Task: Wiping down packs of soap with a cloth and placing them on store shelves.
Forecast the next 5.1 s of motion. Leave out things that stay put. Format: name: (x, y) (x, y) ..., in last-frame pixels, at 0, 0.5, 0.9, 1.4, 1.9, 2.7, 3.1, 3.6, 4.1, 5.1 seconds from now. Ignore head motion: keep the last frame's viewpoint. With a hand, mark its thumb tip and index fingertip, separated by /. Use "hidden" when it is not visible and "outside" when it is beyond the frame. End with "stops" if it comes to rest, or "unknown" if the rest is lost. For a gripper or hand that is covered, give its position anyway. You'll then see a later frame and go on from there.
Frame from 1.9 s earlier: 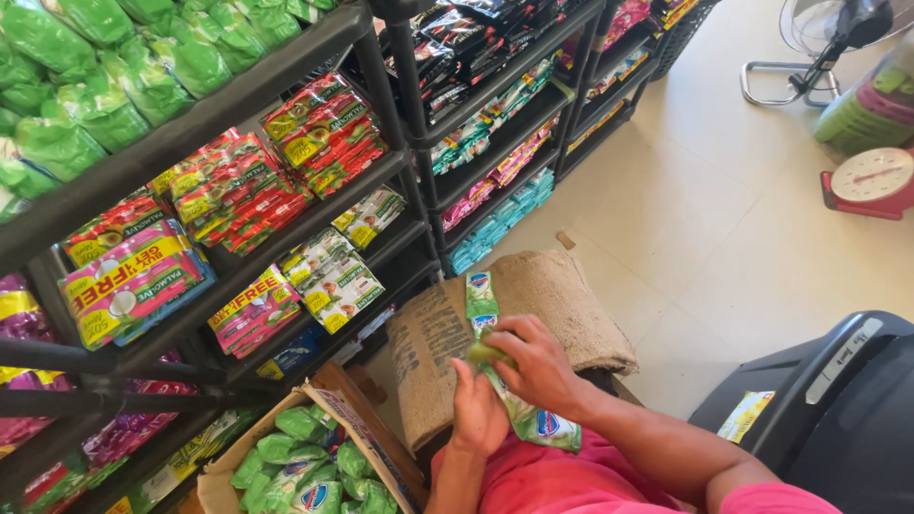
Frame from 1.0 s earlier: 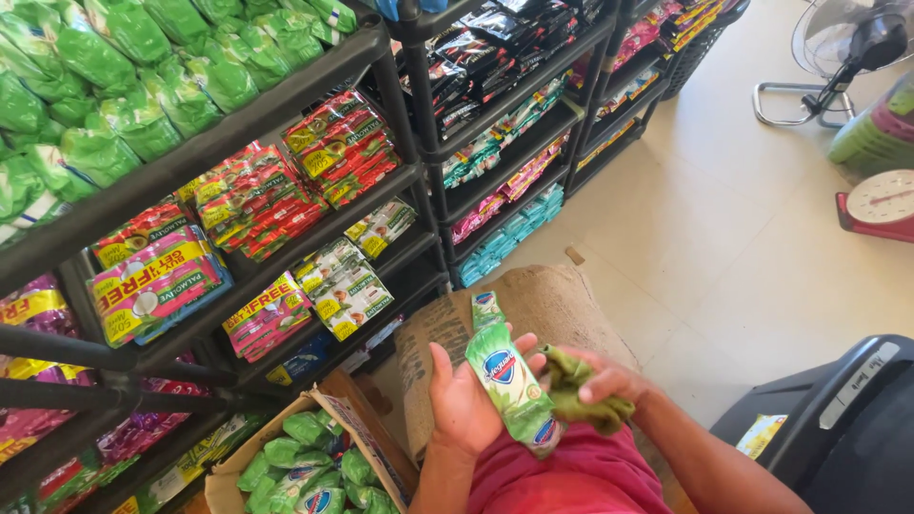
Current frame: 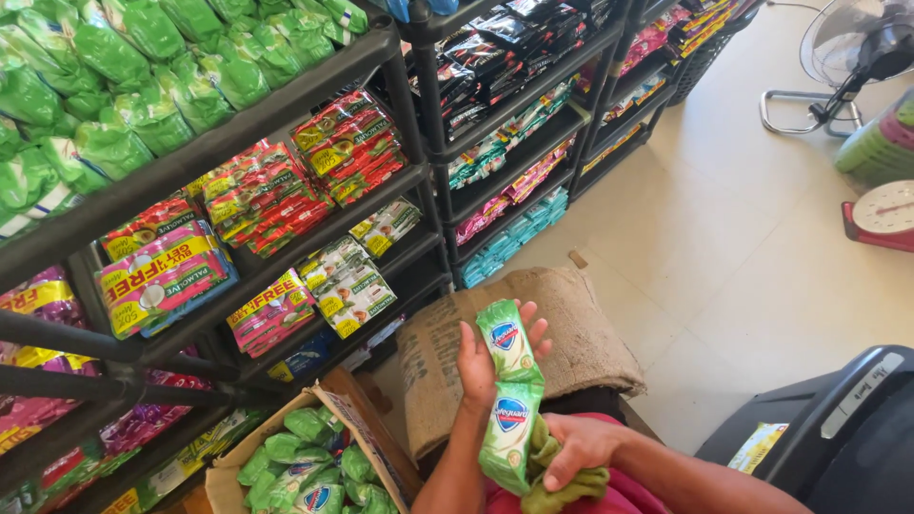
strip of green Safeguard soap packs: (514, 385) (514, 384) (512, 352) (518, 386) (524, 385) (515, 369) (526, 388) (514, 374) (512, 374) (519, 404)
olive green cloth: (560, 474) (600, 400) (513, 383) (521, 357) (526, 335) (517, 390) (518, 338) (515, 423) (513, 419) (509, 375)
left hand: (462, 323)/(515, 301) (461, 334)/(498, 307) (463, 322)/(513, 294) (458, 330)/(521, 304) (473, 341)/(525, 323) (457, 340)/(513, 313) (478, 351)/(514, 330) (456, 340)/(513, 311) (448, 339)/(507, 309) (458, 345)/(519, 322)
right hand: (552, 486)/(516, 466) (596, 423)/(568, 407) (514, 401)/(506, 373) (509, 368)/(511, 333) (526, 351)/(523, 320) (513, 393)/(510, 365) (524, 347)/(517, 315) (511, 419)/(504, 401) (517, 423)/(504, 400) (512, 374)/(501, 351)

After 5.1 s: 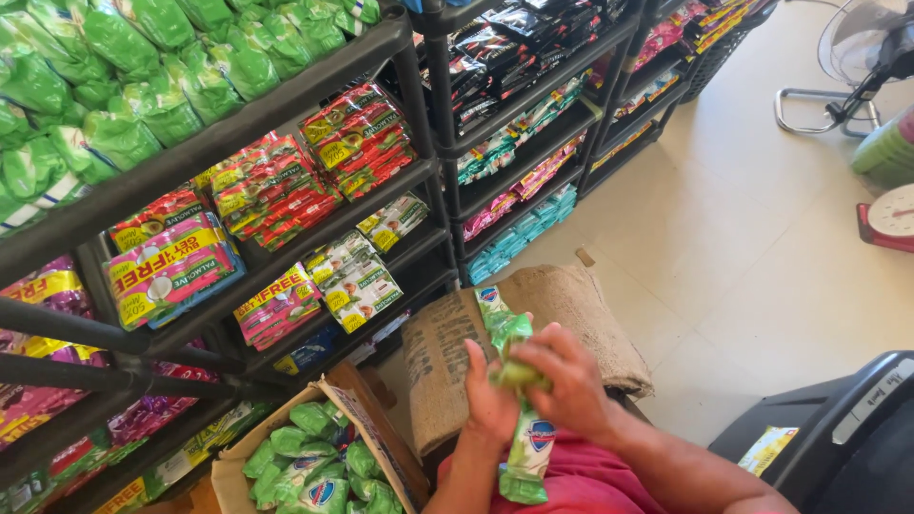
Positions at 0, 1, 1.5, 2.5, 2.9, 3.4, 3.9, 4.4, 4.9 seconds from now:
strip of green Safeguard soap packs: (526, 403) (513, 372) (523, 379) (675, 355) (787, 382) (632, 327) (535, 364) (532, 388) (544, 401)
olive green cloth: (517, 374) (552, 428) (564, 409) (763, 455) outside (729, 372) (579, 367) (576, 408) (638, 365)
left hand: (465, 343)/(527, 321) (445, 321)/(503, 303) (492, 353)/(542, 359) (608, 363)/(695, 317) (709, 442)/(784, 383) (570, 271)/(665, 249) (511, 326)/(553, 327) (524, 370)/(564, 365) (525, 376)/(556, 351)
right hand: (519, 372)/(510, 349) (549, 448)/(525, 397) (562, 422)/(535, 382) outside/(752, 348) outside/(785, 340) (742, 441)/(695, 280) (570, 375)/(542, 334) (569, 418)/(540, 383) (637, 381)/(614, 340)

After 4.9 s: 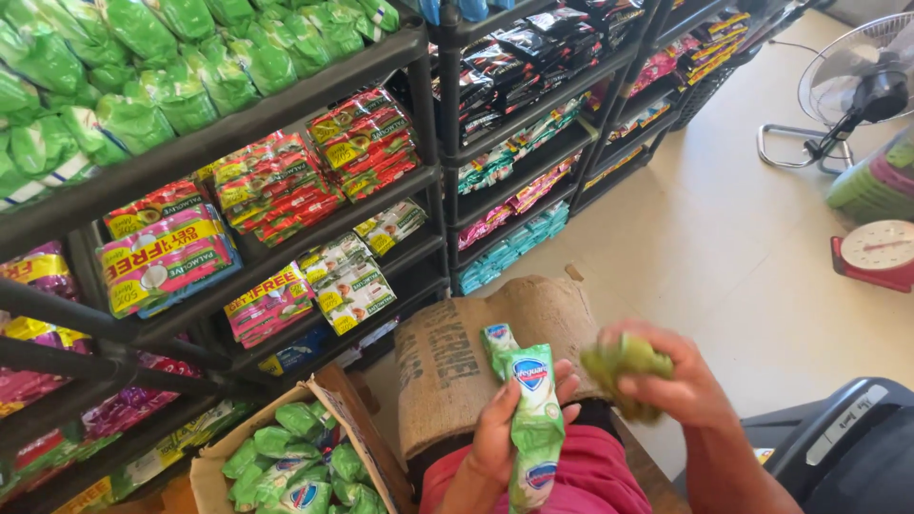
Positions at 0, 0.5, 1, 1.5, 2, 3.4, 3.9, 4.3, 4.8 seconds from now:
strip of green Safeguard soap packs: (533, 407) (516, 379) (517, 382) (512, 394) (541, 355) (511, 341) (515, 342) (486, 302) (505, 304)
olive green cloth: (626, 371) (521, 401) (517, 414) (541, 329) (483, 302) (563, 377) (575, 324) (563, 435) (558, 432)
left hand: (514, 382)/(546, 358) (476, 373)/(522, 378) (474, 377)/(529, 373) (482, 392)/(526, 353) (522, 470)/(571, 393) (498, 326)/(511, 300) (484, 349)/(513, 310) (488, 328)/(494, 306) (510, 340)/(516, 321)
right hand: (624, 387)/(603, 346) (527, 408)/(512, 382) (517, 421)/(509, 400) (553, 361)/(540, 304) (494, 296)/(493, 274) (558, 391)/(544, 384) (575, 315)/(587, 277) (567, 440)/(537, 430) (546, 385)/(550, 311)

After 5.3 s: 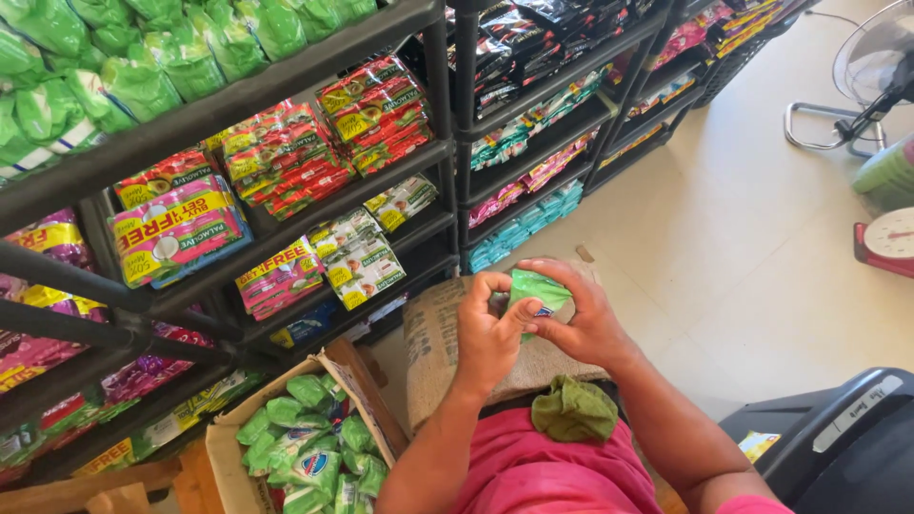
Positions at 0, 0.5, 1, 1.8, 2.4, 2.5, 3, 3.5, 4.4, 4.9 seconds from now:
strip of green Safeguard soap packs: (536, 293) (525, 293) (532, 272) (564, 234) (559, 258) (559, 261) (555, 303) (546, 302) (538, 299) (532, 277)
left hand: (539, 301)/(518, 293) (529, 280)/(505, 284) (527, 296)/(509, 263) (545, 315)/(493, 270) (542, 297)/(549, 323) (541, 292)/(552, 318) (523, 287)/(547, 296) (532, 298)/(531, 260) (529, 288)/(527, 257) (549, 308)/(503, 252)
right hand: (519, 326)/(529, 263) (505, 330)/(524, 273) (543, 292)/(535, 254) (608, 200)/(572, 209) (571, 204)/(594, 175) (555, 230)/(597, 184) (571, 303)/(559, 259) (553, 321)/(553, 285) (569, 310)/(550, 266) (566, 279)/(546, 245)

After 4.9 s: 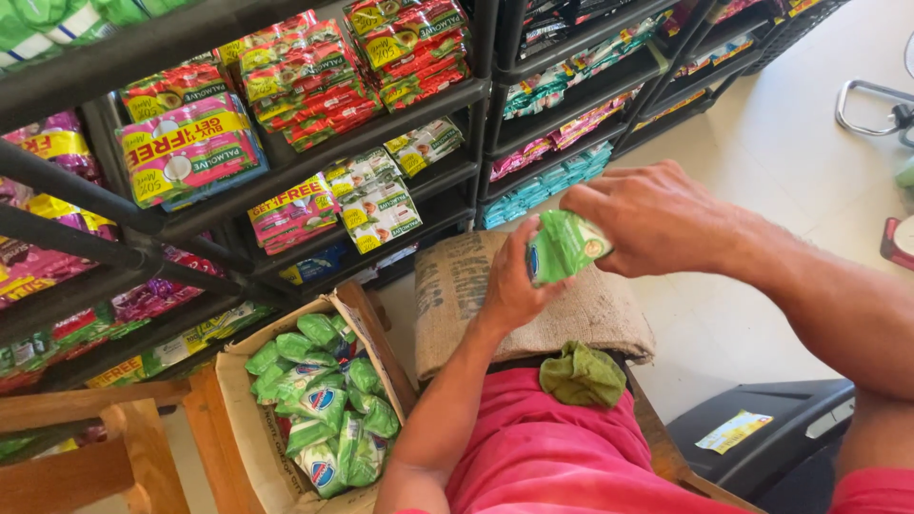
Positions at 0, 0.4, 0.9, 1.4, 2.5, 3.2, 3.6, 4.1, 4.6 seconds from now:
strip of green Safeguard soap packs: (563, 247) (555, 222) (549, 212) (553, 204) (511, 211) (548, 254) (557, 239) (541, 246) (501, 252)
left hand: (575, 281)/(534, 217) (515, 236)/(523, 187) (539, 218)/(512, 169) (547, 186)/(519, 179) (496, 187)/(503, 182) (532, 247)/(545, 229) (562, 280)/(531, 220) (504, 262)/(527, 247) (447, 243)/(477, 238)
right hand: (601, 253)/(585, 215) (555, 245)/(565, 187) (539, 254)/(549, 170) (541, 234)/(557, 176) (586, 204)/(586, 192) (586, 200)/(551, 207) (588, 172)/(558, 156) (567, 186)/(604, 147) (561, 197)/(572, 195)

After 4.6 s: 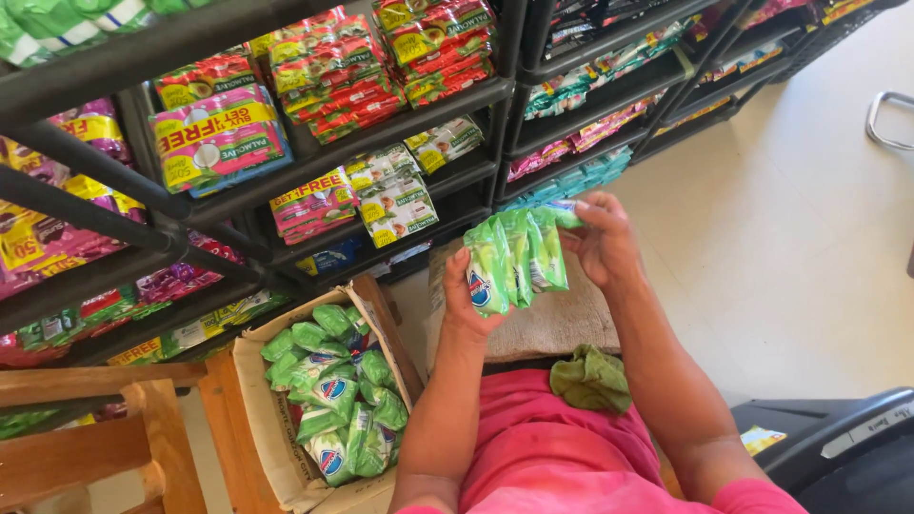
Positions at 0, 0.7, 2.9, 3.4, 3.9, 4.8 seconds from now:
strip of green Safeguard soap packs: (517, 254) (497, 221) outside outside outside hidden
olive green cloth: (588, 380) (588, 380) (588, 380) (588, 380) (588, 380) (569, 378)
left hand: (463, 244)/(493, 240) (440, 208)/(464, 203) outside unknown
right hand: (579, 202)/(591, 199) (520, 241)/(541, 200) unknown

